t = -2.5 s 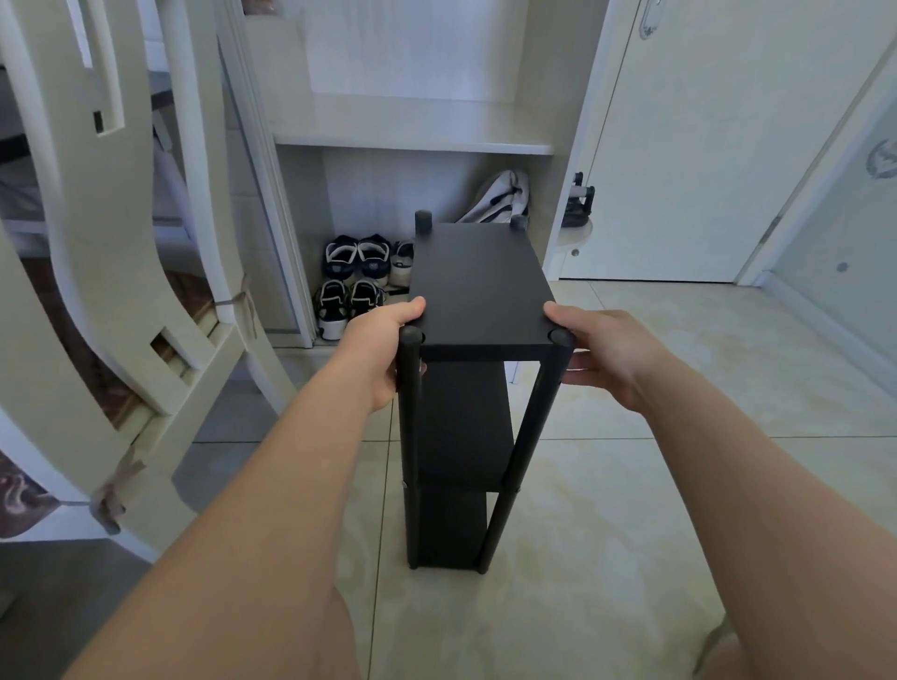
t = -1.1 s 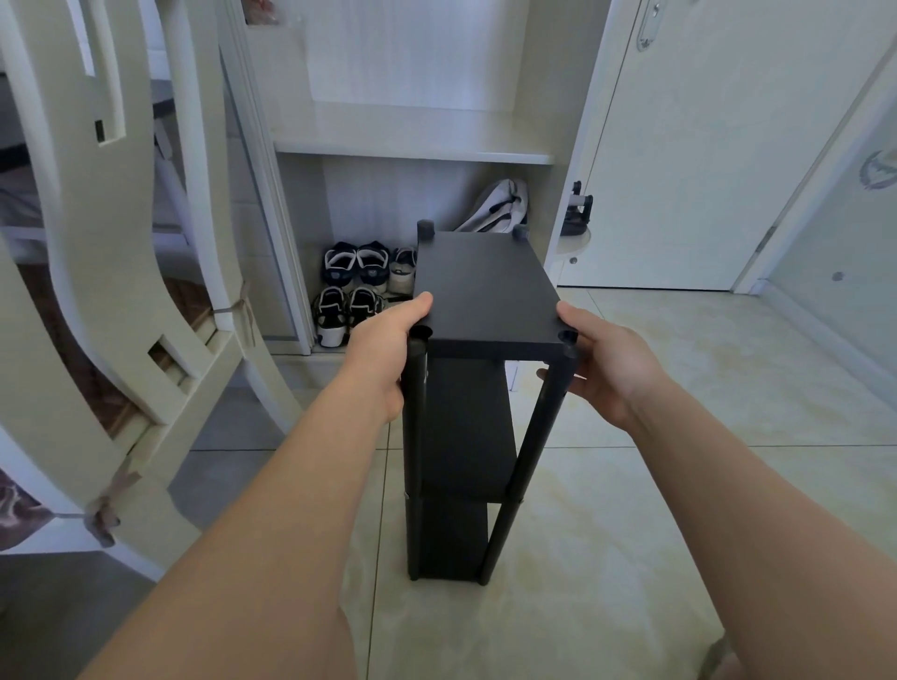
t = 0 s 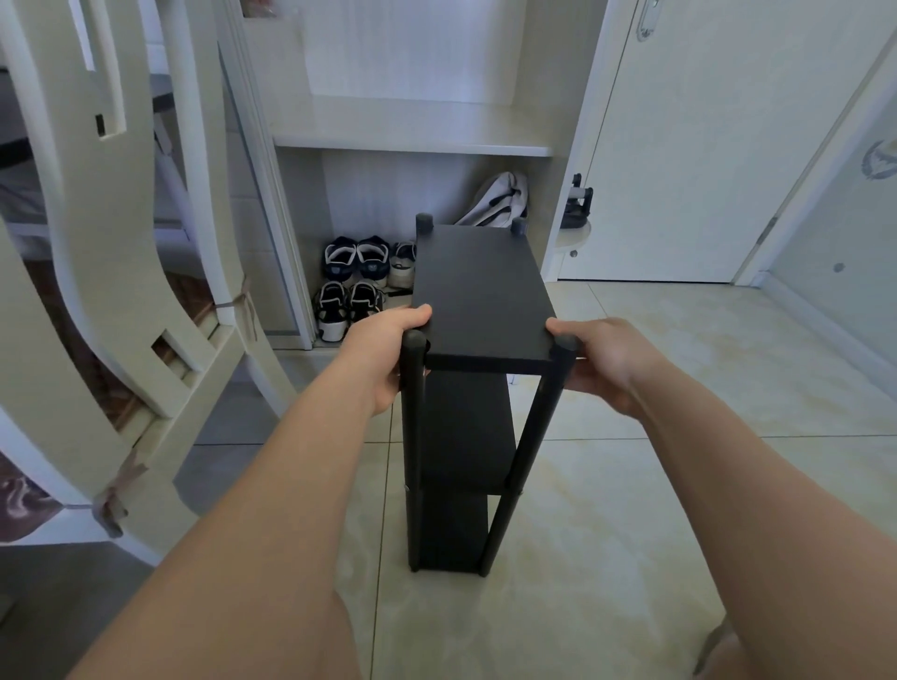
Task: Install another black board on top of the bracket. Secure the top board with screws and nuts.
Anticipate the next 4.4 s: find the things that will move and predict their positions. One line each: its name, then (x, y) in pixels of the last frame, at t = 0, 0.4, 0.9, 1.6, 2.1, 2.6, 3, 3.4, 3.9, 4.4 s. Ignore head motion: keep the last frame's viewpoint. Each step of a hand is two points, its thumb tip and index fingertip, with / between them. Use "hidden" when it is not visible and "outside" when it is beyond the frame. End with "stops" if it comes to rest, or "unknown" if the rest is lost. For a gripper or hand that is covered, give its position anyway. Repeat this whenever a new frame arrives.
black shelf rack frame: (462, 433) (462, 433) (462, 433) (462, 439) (476, 419) (577, 411) (582, 431) (508, 457) (459, 473) (461, 483)
black rectangular board: (481, 287) (481, 291) (477, 303) (475, 303) (516, 283) (660, 306) (695, 407) (620, 446) (566, 462) (565, 460)
left hand: (430, 315)/(432, 317) (430, 322)/(430, 328) (423, 335)/(425, 337) (454, 372)/(426, 359) (459, 401)/(456, 391) (649, 419)/(630, 412) (669, 458)/(651, 449) (599, 492)/(586, 481) (543, 514)/(534, 508) (654, 596)/(654, 580)
right hand: (546, 322)/(542, 341) (538, 323)/(540, 345) (537, 330)/(539, 358) (552, 326)/(549, 327) (613, 334)/(602, 315) (733, 364)/(733, 331) (767, 424)/(766, 421) (679, 487)/(675, 480) (613, 516)/(610, 509) (746, 628)/(734, 618)

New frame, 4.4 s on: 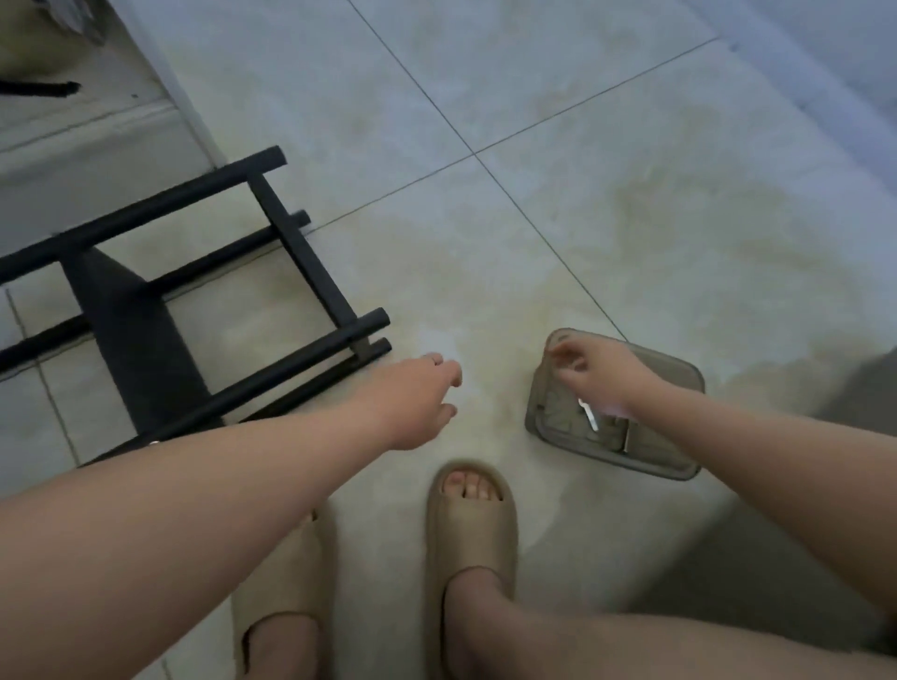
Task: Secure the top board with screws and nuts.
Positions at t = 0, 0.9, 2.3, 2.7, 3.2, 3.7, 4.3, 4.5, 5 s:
silver screw: hidden hidden (359, 316) (363, 325) (360, 345) (358, 341) hidden hidden hidden
left hand: (456, 401)/(456, 377) (547, 391)/(538, 401) (304, 301)/(307, 328) (352, 301)/(350, 332) (347, 315)/(343, 336) (347, 313)/(343, 337) (345, 312)/(344, 337) (345, 311)/(346, 336) (341, 315)/(341, 331)
right hand: (563, 373)/(551, 364) (628, 414)/(611, 397) (370, 321)/(357, 315) (379, 331)/(366, 324) (370, 356)/(370, 349) (361, 352)/(359, 347) (354, 350)/(358, 349) (351, 347)/(372, 333) (356, 346)/(372, 336)

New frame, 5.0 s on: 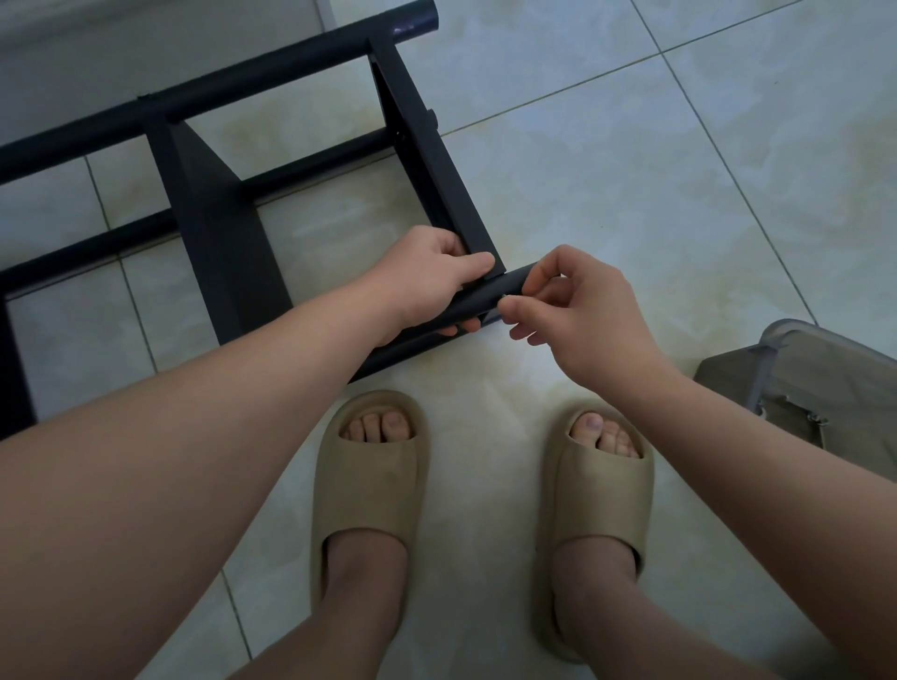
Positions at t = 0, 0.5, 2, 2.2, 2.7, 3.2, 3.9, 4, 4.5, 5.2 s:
black shelf rack frame: (224, 255) (224, 255) (421, 323) (421, 323) (421, 323) (421, 323) (421, 323) (421, 323) (200, 243) (253, 295)
black rectangular board: (432, 167) (430, 167) (427, 174) (427, 174) (427, 174) (427, 174) (427, 174) (427, 174) (436, 179) (484, 246)
small metal nut: hidden hidden (778, 406) (778, 406) (757, 401) (690, 360) (536, 266) (484, 255) hidden hidden
left hand: (487, 258)/(477, 279) (489, 259)/(488, 280) (766, 417)/(722, 388) (762, 416)/(749, 404) (756, 418)/(743, 410) (739, 379)/(708, 387) (536, 209)/(575, 257) (499, 211)/(516, 250) (467, 233)/(466, 265) (511, 331)/(509, 362)
right hand: (505, 307)/(535, 297) (510, 297)/(529, 275) (820, 428)/(822, 384) (782, 423)/(777, 397) (767, 411)/(762, 400) (768, 403)/(770, 402) (607, 232)/(591, 196) (564, 231)/(551, 203) (504, 294)/(517, 278) (540, 415)/(562, 381)

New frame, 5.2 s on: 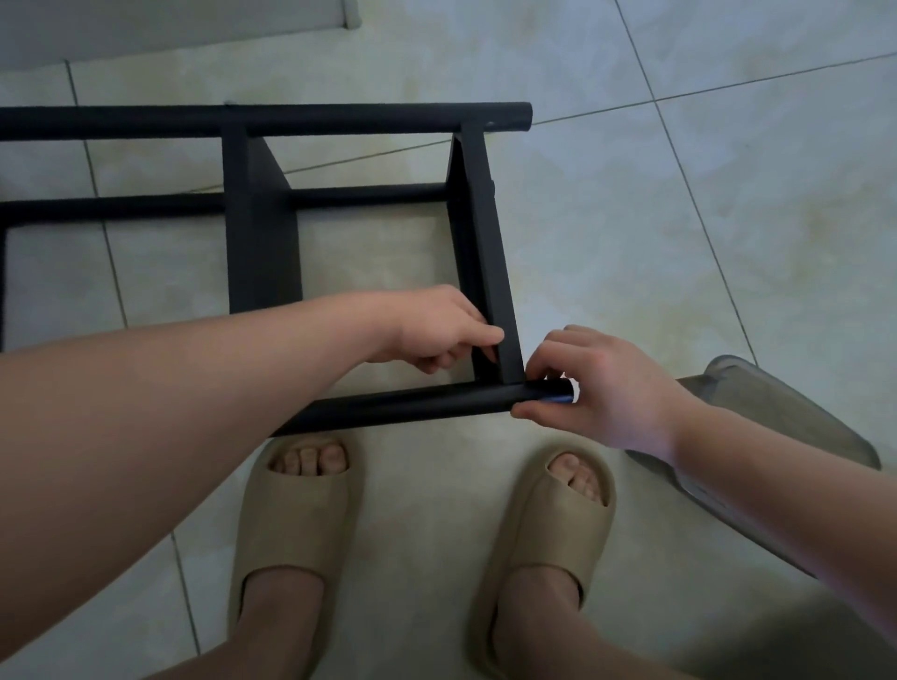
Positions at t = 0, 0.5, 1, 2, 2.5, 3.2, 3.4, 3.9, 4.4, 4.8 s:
black shelf rack frame: (264, 266) (289, 264) (292, 253) stops
black rectangular board: (479, 252) (503, 271) stops
left hand: (497, 334)/(492, 363) (512, 355)/(506, 389) (471, 360)/(487, 357) (497, 350)/(492, 355) (498, 375)/(504, 378) (502, 392)/(513, 399) stops
right hand: (515, 414)/(539, 385) (515, 441)/(537, 377) (502, 431)/(506, 276) stops

